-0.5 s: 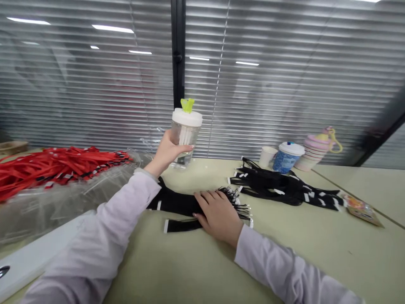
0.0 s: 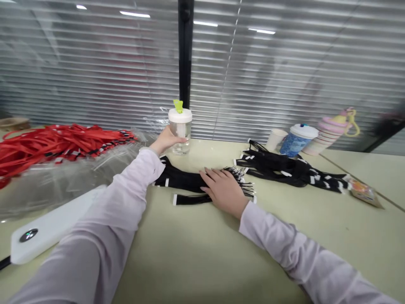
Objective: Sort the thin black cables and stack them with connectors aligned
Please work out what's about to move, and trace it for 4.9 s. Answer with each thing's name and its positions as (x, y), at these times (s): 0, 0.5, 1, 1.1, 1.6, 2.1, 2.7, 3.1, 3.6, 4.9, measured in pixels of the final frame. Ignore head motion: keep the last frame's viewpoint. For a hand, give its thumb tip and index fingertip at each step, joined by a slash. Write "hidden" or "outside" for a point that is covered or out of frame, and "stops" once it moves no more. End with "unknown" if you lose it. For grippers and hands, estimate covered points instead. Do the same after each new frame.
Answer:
black cable harness with white connectors: hidden (206, 162) (217, 182) (216, 187) (225, 190) (224, 208) (218, 206) (210, 204) (208, 188) (173, 237)
left hand: (190, 142)/(186, 131) (176, 141)/(178, 142) (190, 165)/(192, 161) (188, 173)/(192, 166) (179, 155)/(182, 150) (186, 190)/(189, 175) (196, 177)/(194, 167) (189, 163)/(188, 155) (185, 134)/(189, 119) (140, 187)/(153, 156)
right hand: (204, 188)/(200, 173) (227, 155)/(217, 158) (253, 181)/(248, 182) (263, 199)/(262, 200) (301, 237)/(294, 221) (269, 226)/(250, 207) (249, 256)/(248, 212) (253, 273)/(230, 232) outside/(202, 266) outside

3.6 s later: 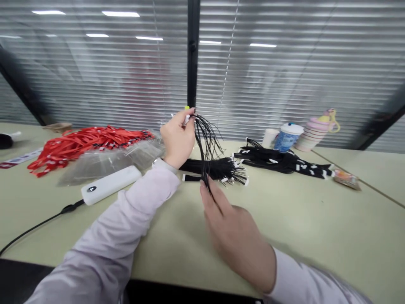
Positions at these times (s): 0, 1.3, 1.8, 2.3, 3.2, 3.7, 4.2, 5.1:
black cable harness with white connectors: (205, 148) (184, 183) (219, 139) (252, 171) (217, 207) (215, 201) (213, 199) (217, 203)
left hand: (192, 120)/(195, 112) (162, 158)/(170, 140) (177, 131)/(177, 127) (219, 174)/(221, 173) (200, 175)/(198, 186) (200, 172)/(198, 185) (194, 173)/(195, 184) (193, 180)/(196, 187)
right hand: (219, 215)/(201, 187) (220, 245)/(186, 214) unknown

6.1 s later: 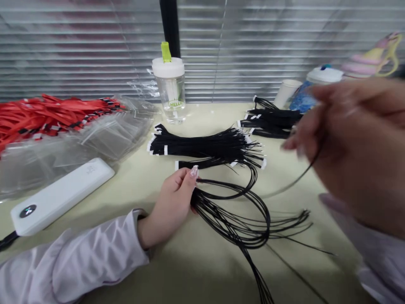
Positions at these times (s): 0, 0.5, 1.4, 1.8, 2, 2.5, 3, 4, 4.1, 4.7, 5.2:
black cable harness with white connectors: (235, 213) (242, 232) (244, 241) (237, 216) (238, 220) (245, 228) (246, 235) (243, 227) (243, 230) (245, 235) (238, 216)
left hand: (197, 171)/(194, 188) (204, 180)/(201, 200) (209, 185)/(204, 203) (199, 174)/(199, 191) (199, 175)/(199, 192) (201, 182)/(201, 198) (203, 182)/(202, 198) (203, 179)/(199, 197) (203, 180)/(200, 198) (206, 184)/(201, 201) (199, 175)/(199, 193)

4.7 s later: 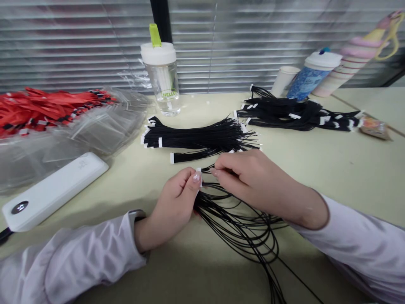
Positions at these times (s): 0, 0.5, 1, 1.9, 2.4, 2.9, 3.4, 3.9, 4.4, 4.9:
black cable harness with white connectors: (239, 221) (232, 204) (233, 205) (242, 221) (239, 216) (236, 207) (238, 219) (238, 220) (238, 224) (234, 207)
left hand: (200, 174)/(196, 191) (193, 165)/(194, 183) (191, 166)/(194, 184) (192, 187)/(200, 195) (194, 173)/(195, 188) (196, 170)/(195, 187) (197, 171)/(198, 189) (198, 174)/(196, 192) (202, 177)/(196, 194) (196, 169)/(194, 187)
right hand: (216, 171)/(224, 180) (238, 176)/(244, 156) (237, 193)/(259, 207) (211, 207)/(224, 213) (246, 190)/(255, 200) unknown

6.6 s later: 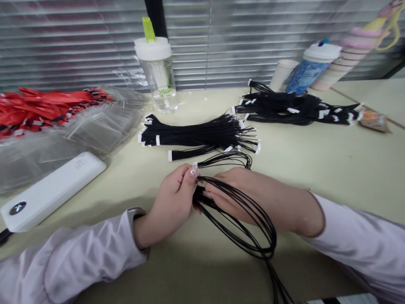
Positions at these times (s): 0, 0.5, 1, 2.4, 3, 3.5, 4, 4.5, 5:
black cable harness with white connectors: (236, 215) (236, 206) (232, 200) (241, 223) (236, 214) (236, 214) (235, 214) (235, 215) (237, 208)
left hand: (196, 168)/(192, 187) (195, 165)/(192, 184) (194, 165)/(194, 183) (200, 178)/(194, 194) (196, 181)/(193, 194) (197, 182)/(194, 195) (197, 183)/(194, 197) (198, 184)/(195, 198) (198, 173)/(195, 190)
right hand: (214, 199)/(217, 207) (244, 180)/(254, 194) (293, 100)/(269, 72) (207, 174)/(223, 186) (217, 174)/(209, 182) (217, 173)/(227, 185) (220, 172)/(228, 184) (220, 175)/(222, 182) (225, 176)/(221, 151)

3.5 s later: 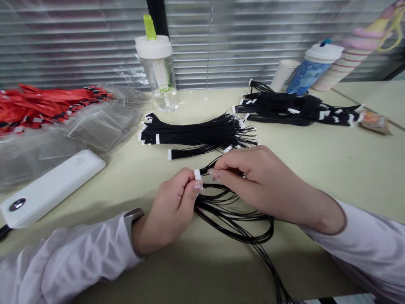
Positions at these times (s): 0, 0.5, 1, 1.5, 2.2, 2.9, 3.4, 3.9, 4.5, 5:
black cable harness with white connectors: (234, 213) (233, 213) (233, 214) (235, 208) (232, 201) (233, 204) (234, 210) (234, 210) (233, 216) (233, 217)
left hand: (195, 181)/(192, 194) (195, 182)/(192, 196) (196, 182)/(194, 196) (196, 172)/(193, 189) (191, 165)/(192, 183) (189, 173)/(192, 184) (188, 177)/(190, 189) (187, 176)/(190, 189) (189, 177)/(190, 190) (191, 177)/(188, 192)
right hand: (216, 172)/(226, 184) (219, 171)/(226, 183) (219, 174)/(221, 181) (224, 175)/(220, 150) (236, 193)/(268, 198) (215, 197)/(209, 207) (207, 198)/(220, 209) (206, 200)/(215, 211) (203, 205)/(205, 213) (204, 203)/(209, 214)

